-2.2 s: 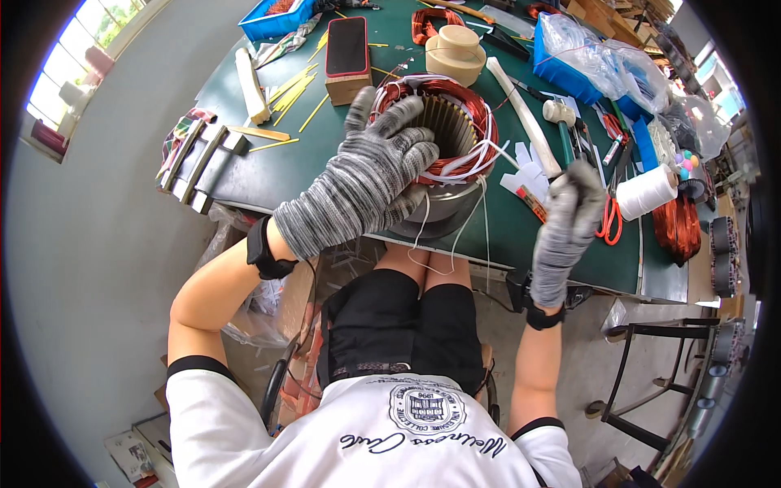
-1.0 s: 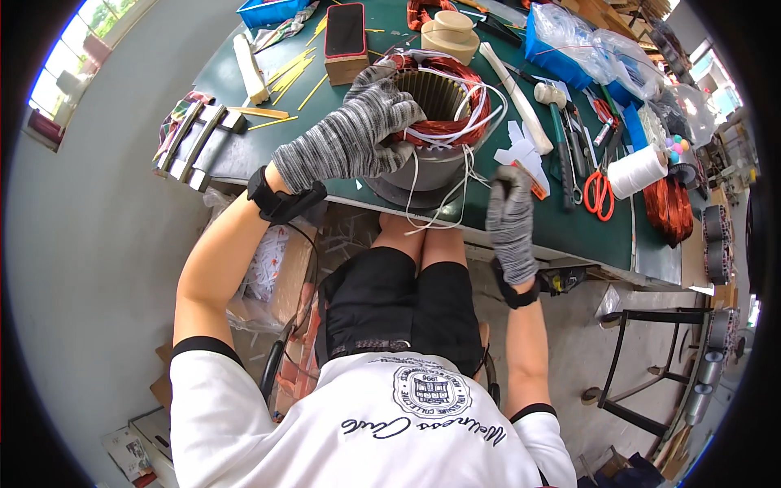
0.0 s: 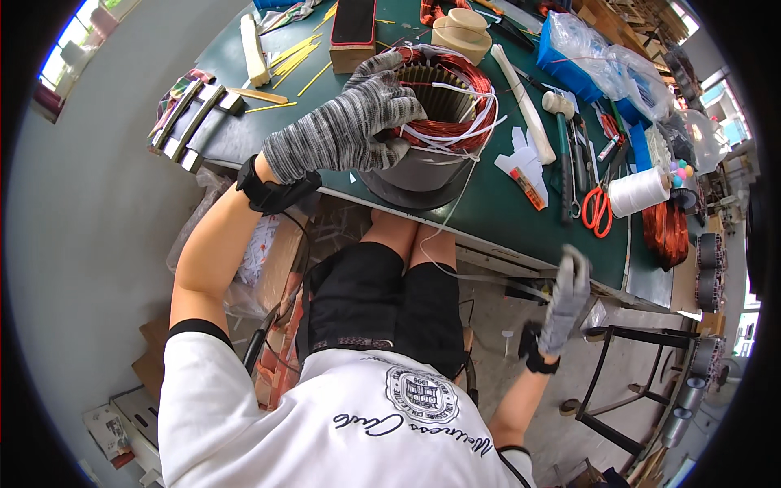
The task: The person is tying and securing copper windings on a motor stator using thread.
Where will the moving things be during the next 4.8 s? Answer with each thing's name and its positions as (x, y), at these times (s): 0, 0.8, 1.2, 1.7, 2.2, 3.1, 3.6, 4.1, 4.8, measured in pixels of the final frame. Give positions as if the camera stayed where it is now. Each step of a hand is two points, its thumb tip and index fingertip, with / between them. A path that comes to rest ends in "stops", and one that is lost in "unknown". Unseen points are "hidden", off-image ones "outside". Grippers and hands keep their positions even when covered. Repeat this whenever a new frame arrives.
motor stator with copper windings: (433, 120) (416, 109) (405, 119) (405, 119) (425, 124) (431, 132) (416, 106) (437, 113) (429, 112)
white lacing thread with needle: (454, 271) (493, 241) (475, 224) (469, 161) (489, 180) (443, 200) (467, 197) (437, 194) (470, 184)
left hand: (396, 142)/(427, 116) (410, 152)/(437, 124) (477, 220)/(493, 213) (443, 107)/(452, 81) (469, 86)/(487, 74) (459, 95)/(464, 62) (433, 147)/(439, 125) (402, 135)/(408, 100) (447, 170)/(447, 144)
right hand: (567, 260)/(566, 250) (531, 273)/(517, 267) (497, 285)/(490, 270) (526, 136)/(491, 131) (502, 61)/(472, 67) (517, 147)/(499, 160) (510, 82)/(483, 95) (492, 171)/(473, 175) (477, 198)/(458, 202)

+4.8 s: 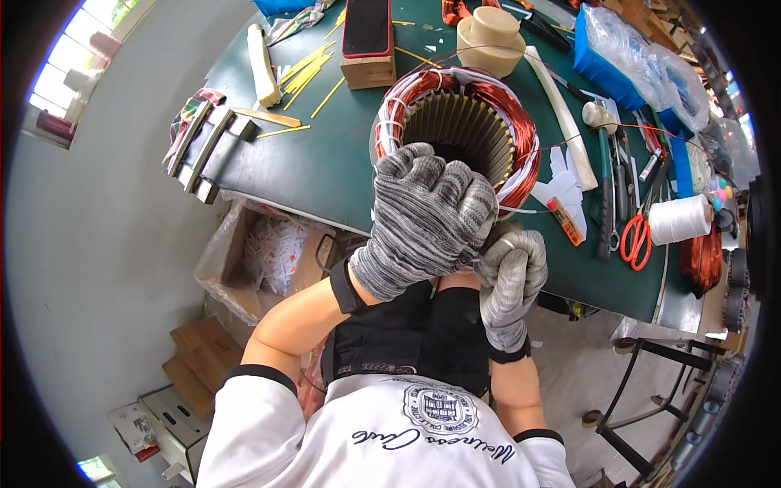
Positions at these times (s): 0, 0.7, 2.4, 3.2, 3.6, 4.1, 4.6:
motor stator with copper windings: (456, 146) (456, 145) (442, 140) (450, 142) (448, 140) (442, 140) (453, 141)
white lacing thread with needle: (503, 232) (492, 254) (511, 242) (505, 262) (507, 248) (502, 247) (542, 279)
left hand: (478, 214)/(477, 186) (466, 190)/(473, 174) (474, 186)/(475, 171) (480, 203)/(479, 179) (479, 196)/(476, 174) stops
right hand: (510, 251)/(488, 250) (512, 208)/(519, 192) (510, 168)/(516, 144) (638, 219)/(588, 239) (524, 186)/(522, 164) (501, 216)/(504, 181) (651, 298)/(586, 282)

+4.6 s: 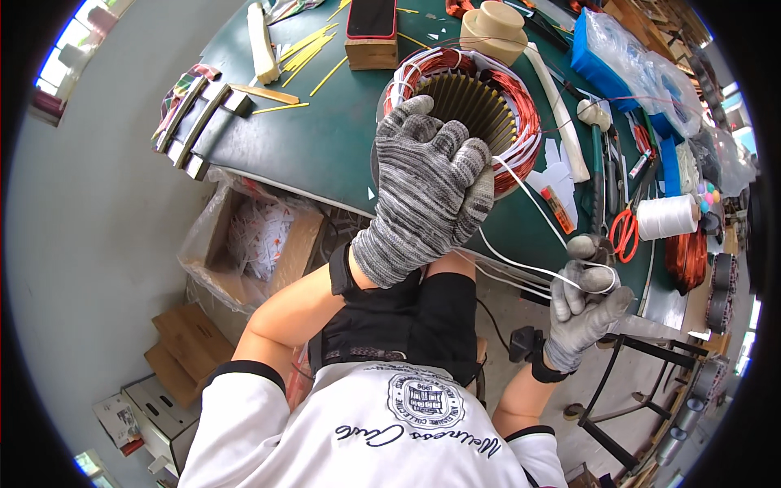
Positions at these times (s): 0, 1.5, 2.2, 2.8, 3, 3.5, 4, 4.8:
motor stator with copper windings: (461, 122) (452, 135) (453, 122) (453, 119) (449, 117) (456, 121) stops
white lacing thread with needle: (537, 266) (455, 220) (505, 235) (512, 230) (509, 229) (509, 214) (523, 202) (517, 221)
left hand: (481, 176)/(480, 161) (379, 178)/(390, 161) (482, 167)/(479, 150) (464, 152)/(472, 135) (470, 164)/(466, 136) (476, 178)/(471, 155) (482, 193)/(471, 158) (479, 195)/(477, 170)
right hand: (643, 287)/(580, 270) (528, 224)/(493, 224) (508, 164)/(500, 137) (510, 141)/(497, 118) (501, 156)/(492, 125) (561, 168)/(527, 170) (565, 213)/(521, 237) (548, 229)/(505, 258)

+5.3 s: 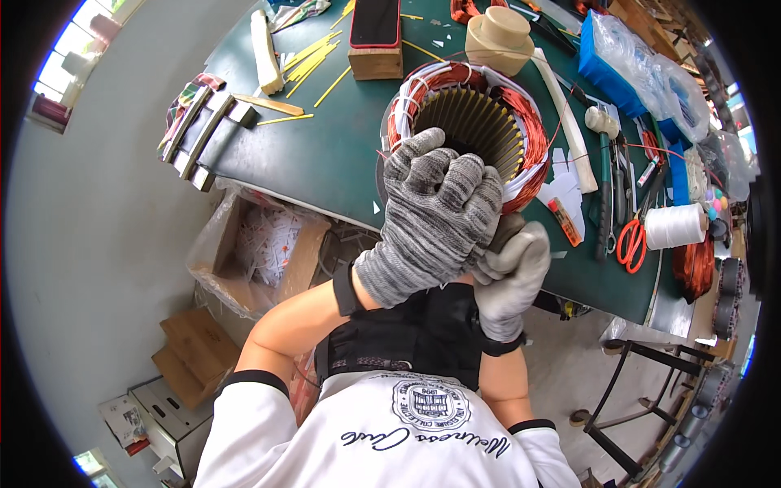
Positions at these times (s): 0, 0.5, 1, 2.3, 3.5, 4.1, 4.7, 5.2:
white lacing thread with needle: (506, 244) (456, 242) (460, 255) (448, 248) (446, 241) stops
left hand: (485, 209)/(498, 178) (407, 162)/(429, 136) (421, 176)/(444, 154) (456, 199)/(482, 164) (522, 97)/(541, 99) (373, 211)/(391, 201) (385, 168)/(413, 138) (406, 174)/(427, 159)
right hand: (526, 234)/(496, 253) (543, 232)/(511, 249) (549, 228)/(511, 250) (504, 245)/(469, 253) (497, 237)/(464, 244) (510, 237)/(479, 244) (516, 241)/(484, 248) (509, 240)/(478, 247)

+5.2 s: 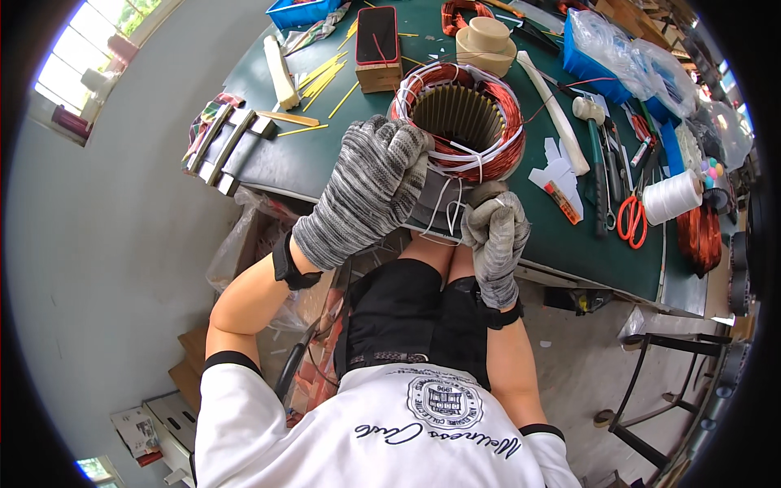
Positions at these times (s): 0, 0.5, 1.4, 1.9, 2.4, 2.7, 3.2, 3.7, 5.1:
white lacing thread with needle: (451, 212) (455, 210) (471, 185) (460, 213) (454, 215) (463, 220) (461, 239) (453, 214) (488, 200)
left hand: (409, 158)/(425, 143) (417, 165)/(429, 152) (423, 232)/(433, 195) (401, 158)/(407, 142) (432, 160)/(448, 144) (459, 168)/(474, 126) (462, 185)/(477, 155) (452, 177)/(468, 139) (466, 181)/(473, 144)
right hand: (504, 206)/(479, 221) (504, 203)/(474, 217) (448, 198)/(446, 183) (484, 208)/(474, 197) (475, 202)/(464, 185) (494, 207)/(468, 197) (526, 199)/(500, 202) (502, 210)/(468, 212) (519, 213)/(539, 191)

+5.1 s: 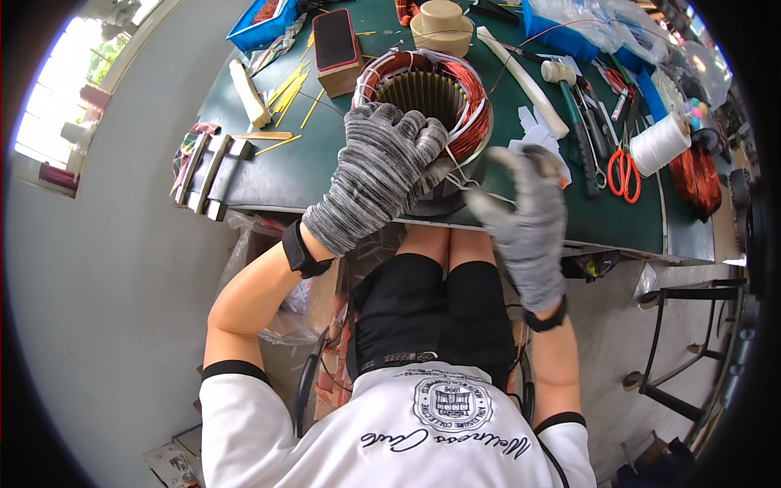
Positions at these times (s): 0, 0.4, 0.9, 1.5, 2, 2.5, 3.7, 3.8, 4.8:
white lacing thread with needle: (461, 181) (429, 233) (464, 227) (472, 280) (486, 224) (479, 220) (475, 199) (474, 200) (435, 231)
left hand: (435, 165)/(434, 127) (434, 162)/(427, 123) (445, 162)/(435, 129) (433, 166)/(425, 132) (448, 159)/(437, 125) (450, 160)/(450, 116) (449, 159)/(451, 123) (448, 159)/(450, 123) (424, 164)/(410, 121)
right hand: (496, 188)/(512, 161) (467, 176)/(454, 185) (516, 236)/(498, 220) (591, 273)/(587, 255) (540, 107)/(518, 109) (496, 82)/(481, 85) (422, 54)/(405, 36) (402, 36)/(385, 17) (472, 183)/(477, 157)

